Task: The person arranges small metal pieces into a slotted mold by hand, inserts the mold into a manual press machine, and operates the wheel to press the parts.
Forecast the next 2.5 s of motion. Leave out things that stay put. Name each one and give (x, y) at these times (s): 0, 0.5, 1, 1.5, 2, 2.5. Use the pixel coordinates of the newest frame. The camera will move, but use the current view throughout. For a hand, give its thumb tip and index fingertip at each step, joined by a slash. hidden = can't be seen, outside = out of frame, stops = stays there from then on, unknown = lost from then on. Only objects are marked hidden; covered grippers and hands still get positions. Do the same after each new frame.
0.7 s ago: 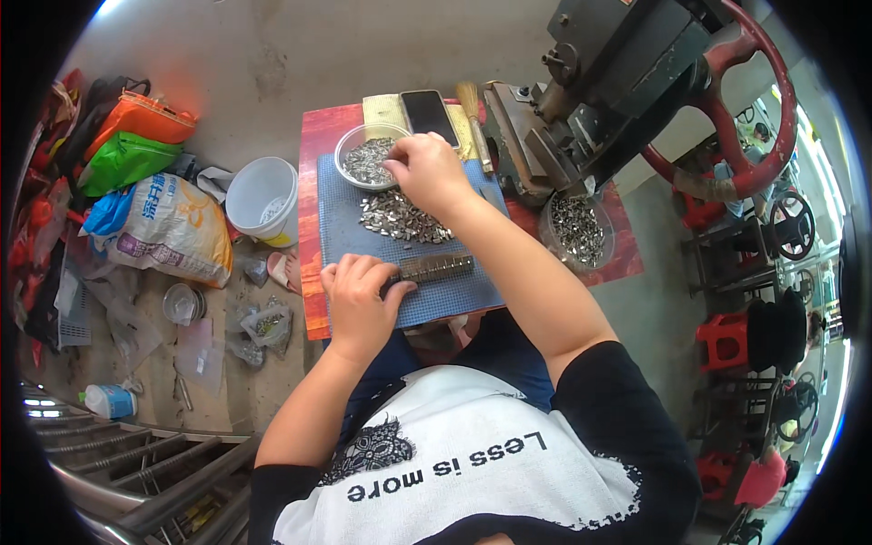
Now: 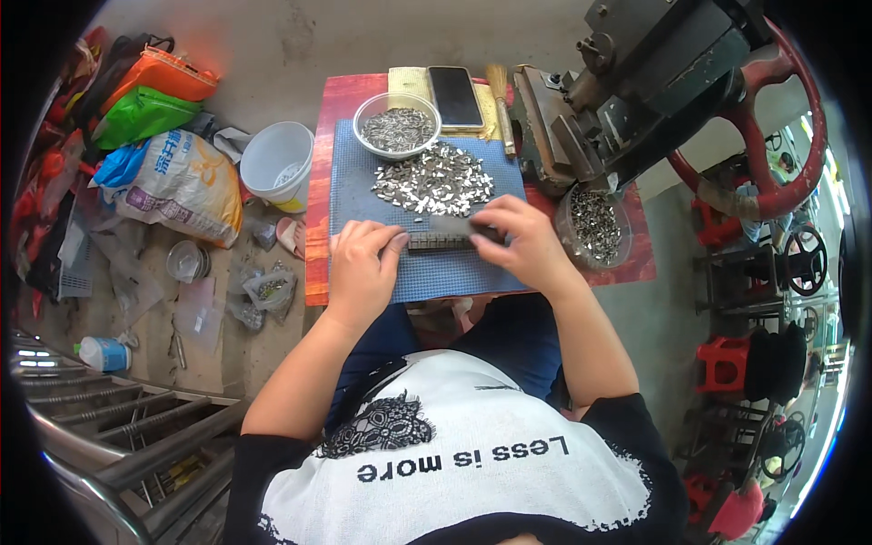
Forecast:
slotted metal mold bar: (439, 243) (432, 247) (436, 249) (572, 151) stops
flat dark metal cover plate: (461, 228) (433, 239) (437, 242) (577, 147) stops
left hand: (406, 240)/(403, 237) (412, 244)/(404, 237) (411, 260)/(405, 244) (540, 196)/(521, 109) (578, 186)/(549, 98) (579, 192)/(544, 102)
right hand: (478, 241)/(476, 221) (458, 255)/(453, 235) (465, 261)/(463, 240) (578, 167)/(588, 160) (576, 158)/(584, 151) (588, 138)/(586, 152)

